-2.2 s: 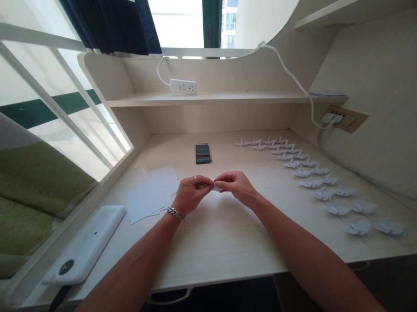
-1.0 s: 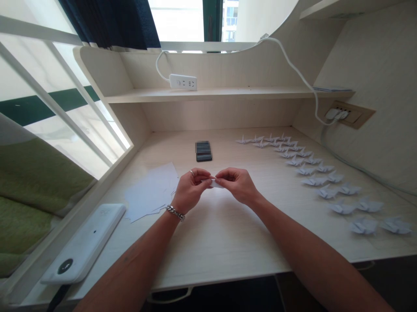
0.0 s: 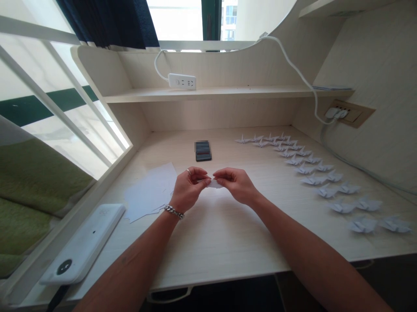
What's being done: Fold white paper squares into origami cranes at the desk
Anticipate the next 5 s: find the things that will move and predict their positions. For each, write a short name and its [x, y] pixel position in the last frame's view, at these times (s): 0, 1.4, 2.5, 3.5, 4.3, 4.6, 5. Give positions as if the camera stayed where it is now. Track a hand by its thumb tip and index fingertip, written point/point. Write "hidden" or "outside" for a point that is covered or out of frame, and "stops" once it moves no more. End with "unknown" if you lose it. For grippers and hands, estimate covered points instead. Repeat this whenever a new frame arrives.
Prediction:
partly folded white paper crane: [214, 183] [214, 188] [215, 193] [212, 181] stops
left hand: [213, 181]/[206, 175] [212, 185]/[213, 187] [212, 190]/[213, 192] [215, 185]/[213, 189] [215, 180]/[213, 182] [215, 181]/[214, 183] [213, 180]/[210, 178]
right hand: [216, 181]/[213, 176] [216, 185]/[214, 187] [217, 189]/[215, 193] [215, 181]/[215, 184] stops

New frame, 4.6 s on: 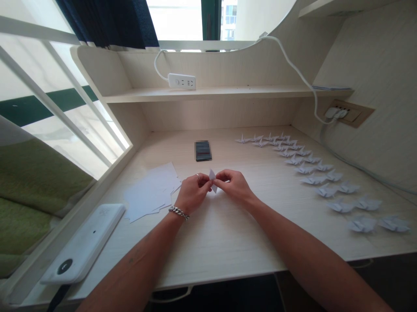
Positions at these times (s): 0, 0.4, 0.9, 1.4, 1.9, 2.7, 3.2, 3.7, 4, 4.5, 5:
partly folded white paper crane: [213, 180] [214, 181] [213, 182] [213, 180] [213, 178] [217, 171] [216, 173] [213, 179] [212, 180] [213, 183] [214, 185]
left hand: [215, 181]/[214, 183] [212, 179]/[209, 177] [212, 179]/[209, 176] [213, 181]/[211, 181] [212, 181]/[212, 180] [217, 181]/[223, 176] [216, 177]/[215, 177] [214, 178]/[212, 176] [213, 179]/[210, 180] [215, 179]/[212, 181] [216, 179]/[213, 182]
right hand: [214, 180]/[214, 181] [215, 180]/[215, 181] [214, 181]/[214, 182] [215, 180]/[214, 180] [215, 179]/[212, 179] [217, 171]/[218, 170] [215, 173]/[216, 175] [213, 176]/[213, 176] [212, 177]/[212, 177] [211, 177]/[213, 177] [213, 175]/[215, 178]

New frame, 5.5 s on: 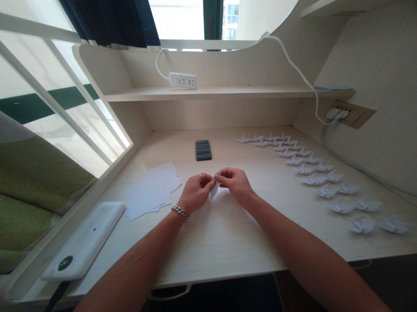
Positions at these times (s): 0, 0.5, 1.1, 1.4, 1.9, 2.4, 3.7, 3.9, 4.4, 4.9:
partly folded white paper crane: [214, 186] [212, 180] [210, 180] [210, 179] [215, 177] [215, 178] [213, 176] [213, 178] stops
left hand: [217, 181]/[215, 185] [214, 177]/[211, 179] [212, 174]/[209, 178] [212, 173]/[208, 175] [215, 182]/[211, 174] [217, 180]/[214, 180] [215, 180]/[210, 177] stops
right hand: [214, 177]/[217, 178] [211, 177]/[214, 180] [208, 183]/[211, 189] [209, 183]/[212, 188] [215, 176]/[217, 174] [213, 179]/[216, 171] [213, 178]/[214, 176] stops

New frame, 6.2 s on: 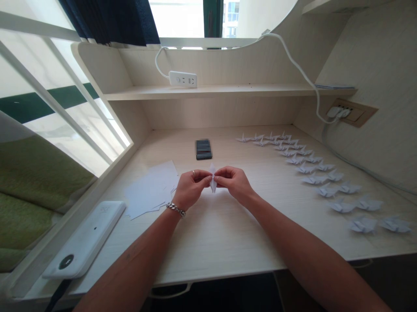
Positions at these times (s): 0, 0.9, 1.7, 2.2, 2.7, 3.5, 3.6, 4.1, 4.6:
left hand: [215, 178]/[213, 177] [213, 176]/[206, 172] [215, 179]/[209, 173] [215, 179]/[208, 173] [215, 178]/[207, 173] [214, 177]/[209, 174] [215, 177]/[210, 174] stops

